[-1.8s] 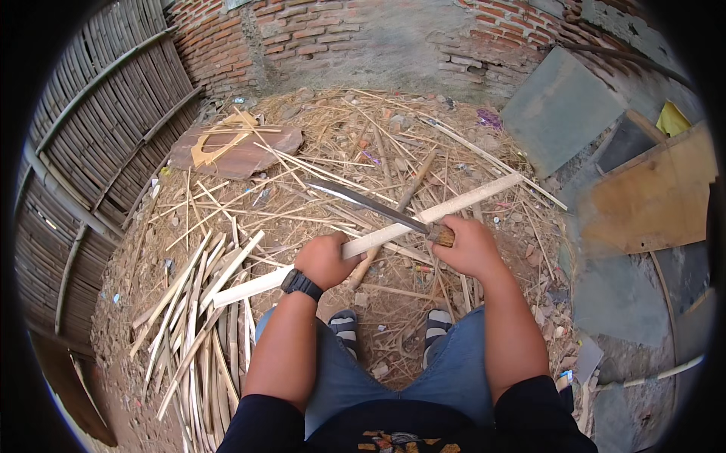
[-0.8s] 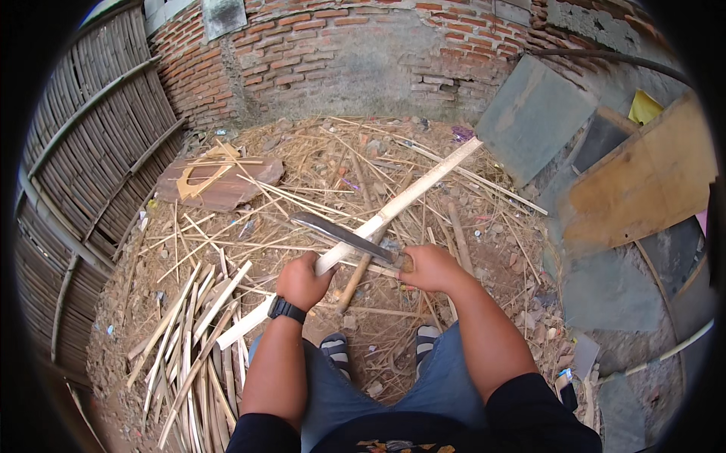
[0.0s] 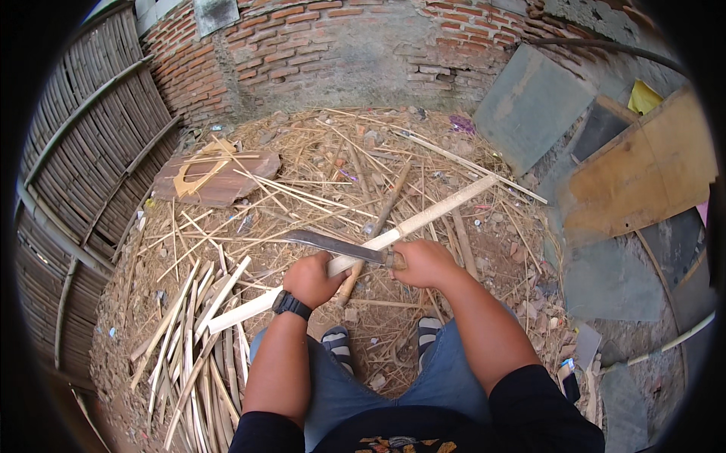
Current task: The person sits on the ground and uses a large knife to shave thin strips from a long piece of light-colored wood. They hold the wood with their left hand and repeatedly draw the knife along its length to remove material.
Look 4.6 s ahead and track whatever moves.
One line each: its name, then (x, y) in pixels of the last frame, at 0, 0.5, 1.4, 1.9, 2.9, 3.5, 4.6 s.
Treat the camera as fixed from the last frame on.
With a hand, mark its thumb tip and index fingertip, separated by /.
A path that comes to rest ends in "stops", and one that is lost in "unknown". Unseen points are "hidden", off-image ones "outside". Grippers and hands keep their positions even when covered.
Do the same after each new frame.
long pale wooden slat: (361, 251) (358, 259) (353, 267) (353, 243) stops
large knife with wooden handle: (346, 249) (342, 252) (343, 257) (361, 228) (360, 229) (360, 228) (374, 214)
left hand: (350, 273)/(327, 269) (352, 278)/(329, 270) (353, 281)/(330, 271) (338, 269)/(320, 261) stops
right hand: (395, 274)/(402, 259) (392, 276)/(398, 261) (393, 281)/(396, 264) (410, 262)/(416, 247) (410, 264)/(414, 245) (411, 258)/(417, 243) (413, 253)/(422, 240)

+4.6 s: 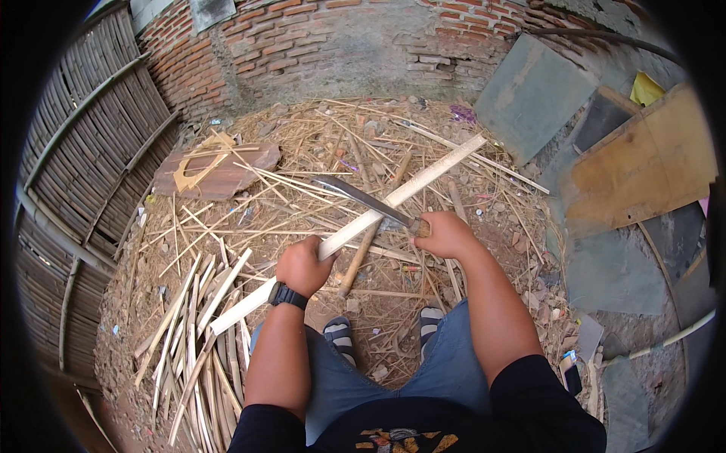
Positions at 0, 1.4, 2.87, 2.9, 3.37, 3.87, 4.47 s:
long pale wooden slat: (354, 228) (354, 242) (355, 254) stops
large knife with wooden handle: (374, 204) (363, 222) (353, 239) stops
left hand: (336, 254)/(319, 253) (344, 262)/(325, 257) (353, 271)/(333, 261) stops
right hand: (413, 243)/(423, 229) (409, 254)/(415, 237) (399, 265)/(403, 247) stops

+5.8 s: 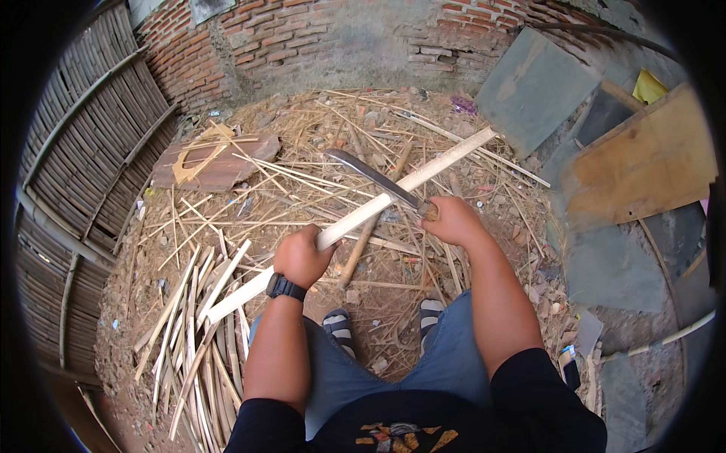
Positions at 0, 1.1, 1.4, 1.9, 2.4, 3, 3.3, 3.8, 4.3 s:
long pale wooden slat: (357, 216) (360, 220) (355, 225) (353, 233) (354, 245) stops
large knife with wooden handle: (383, 181) (378, 194) (373, 198) (364, 213) (356, 230) stops
left hand: (338, 245)/(319, 242) (340, 246)/(323, 242) (339, 248)/(321, 244) (342, 251)/(324, 246) (350, 261)/(332, 253) stops
right hand: (420, 228)/(428, 212) (416, 235)/(425, 219) (415, 237)/(425, 222) (409, 246)/(417, 229) (402, 257)/(405, 238) stops

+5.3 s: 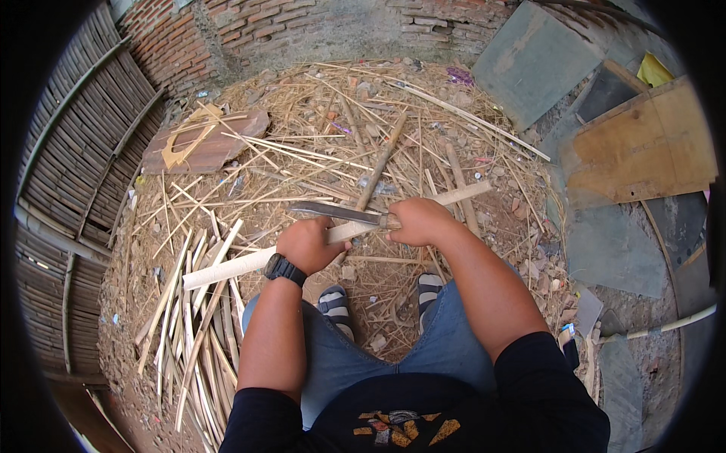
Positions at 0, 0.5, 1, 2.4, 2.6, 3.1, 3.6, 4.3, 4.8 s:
long pale wooden slat: (343, 232) (342, 234) (342, 235) (345, 209) (344, 207) (348, 201) (350, 200) (349, 201) (344, 210)
large knife with wooden handle: (346, 214) (345, 215) (344, 216) (368, 173) (344, 205) (348, 197) (351, 192) (362, 180) (356, 192)
right hand: (395, 238)/(398, 220) (391, 240)/(398, 221) (391, 241)/(397, 222) (414, 210)/(419, 193) (406, 226)/(410, 208) (409, 221)/(409, 200) (409, 217)/(414, 202) (411, 215)/(415, 195) (407, 222)/(414, 205)

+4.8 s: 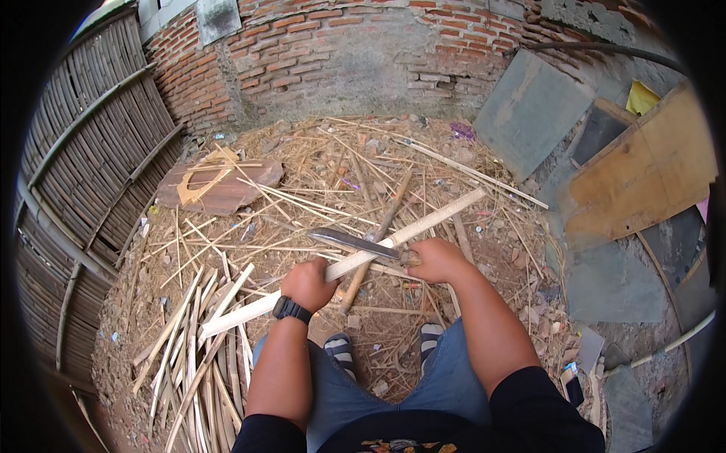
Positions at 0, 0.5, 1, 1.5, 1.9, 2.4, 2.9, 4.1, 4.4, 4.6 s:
long pale wooden slat: (353, 262) (352, 277) (352, 293) (362, 259) (361, 252) (360, 249) (362, 246) (360, 249) stops
large knife with wooden handle: (364, 246) (355, 263) (359, 284) (352, 250) (369, 230) (367, 233) (366, 231) (365, 237) (362, 237) (359, 240)
left hand: (340, 280)/(324, 276) (349, 292)/(332, 279) (360, 300)/(341, 286) (345, 282)/(326, 277) (340, 274)/(322, 270) (334, 273)/(324, 267) (334, 272)/(323, 267) (339, 273)/(323, 270) stops
right hand: (410, 274)/(416, 258) (398, 287)/(404, 271) (396, 296)/(398, 282) (406, 275)/(407, 256) (417, 264)/(419, 246) (415, 264)/(419, 249) (414, 265)/(419, 249) (411, 266)/(414, 250) (411, 267)/(412, 253) (409, 269)/(412, 256)

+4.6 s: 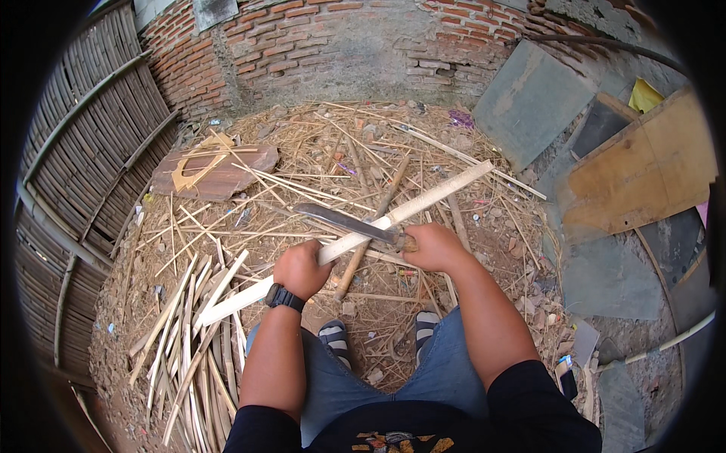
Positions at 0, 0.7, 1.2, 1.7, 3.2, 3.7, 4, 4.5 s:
long pale wooden slat: (354, 239) (355, 246) (355, 250) stops
large knife with wooden handle: (355, 225) (350, 233) (347, 239) (346, 242) (344, 247) stops
left hand: (336, 261)/(318, 258) (341, 265)/(322, 260) (341, 268)/(325, 261) stops
right hand: (406, 256)/(409, 242) (402, 263)/(402, 244) (398, 267)/(402, 250) (396, 268)/(399, 253) stops

